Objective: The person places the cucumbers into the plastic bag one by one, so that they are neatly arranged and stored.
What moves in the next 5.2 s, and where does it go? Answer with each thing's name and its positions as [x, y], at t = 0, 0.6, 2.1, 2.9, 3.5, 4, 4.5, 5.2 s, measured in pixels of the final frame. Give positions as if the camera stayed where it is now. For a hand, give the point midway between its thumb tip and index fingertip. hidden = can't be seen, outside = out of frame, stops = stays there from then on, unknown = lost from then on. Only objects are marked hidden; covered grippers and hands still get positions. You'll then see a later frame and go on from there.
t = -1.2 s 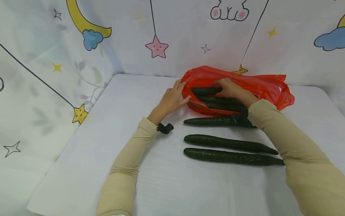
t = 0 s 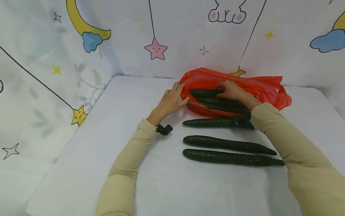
right hand: [217, 93] [220, 92] [219, 105] [217, 115] [216, 124] [217, 123] stops

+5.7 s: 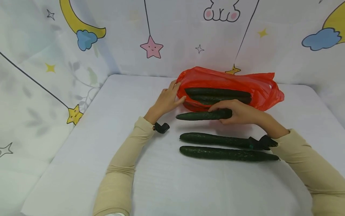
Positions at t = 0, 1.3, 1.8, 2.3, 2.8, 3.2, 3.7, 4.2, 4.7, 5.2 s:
dark green cucumber with a tapered tip: [216, 115] [215, 98] [219, 93] [220, 91] [219, 90] [219, 92] stops
right hand: [216, 117] [216, 99] [218, 95] [218, 92] [218, 90] [216, 92] stops

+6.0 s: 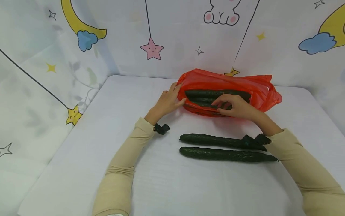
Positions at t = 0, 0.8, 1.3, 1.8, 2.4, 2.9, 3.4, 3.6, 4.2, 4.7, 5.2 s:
long, slightly curved cucumber: [225, 142] [225, 142] [225, 142] [223, 141] [223, 139] [223, 133] [223, 127] [223, 125] [222, 119] [222, 114] [220, 106]
right hand: [216, 109] [217, 127] [215, 137] [218, 142] [217, 141] [218, 136] [218, 130] [217, 128] [216, 123] [215, 117] [215, 108]

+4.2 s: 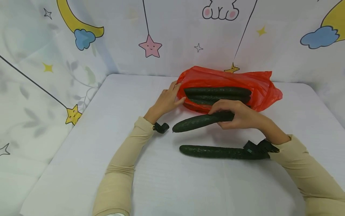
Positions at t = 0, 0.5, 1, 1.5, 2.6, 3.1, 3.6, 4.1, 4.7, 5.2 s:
long, slightly curved cucumber: [222, 116] [221, 111] [220, 104] [216, 100] [218, 96] stops
right hand: [216, 121] [215, 115] [214, 106] [210, 102] [211, 97] [216, 97] [219, 94] [216, 94] [215, 96] [215, 97]

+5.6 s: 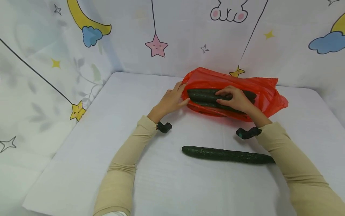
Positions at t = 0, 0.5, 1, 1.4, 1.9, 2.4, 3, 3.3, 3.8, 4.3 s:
right hand: [219, 98] [220, 97] [221, 101] [221, 107] [218, 118] [220, 127] [223, 142] [222, 148] [220, 157] [220, 157]

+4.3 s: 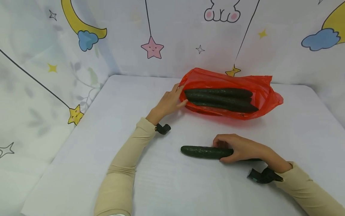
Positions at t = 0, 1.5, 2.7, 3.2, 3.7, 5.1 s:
long, straight bumpy cucumber: [228, 153] [230, 140] [223, 120] [219, 113] [215, 107] [222, 92]
right hand: [219, 156] [220, 142] [211, 121] [206, 115] [202, 109] [212, 92]

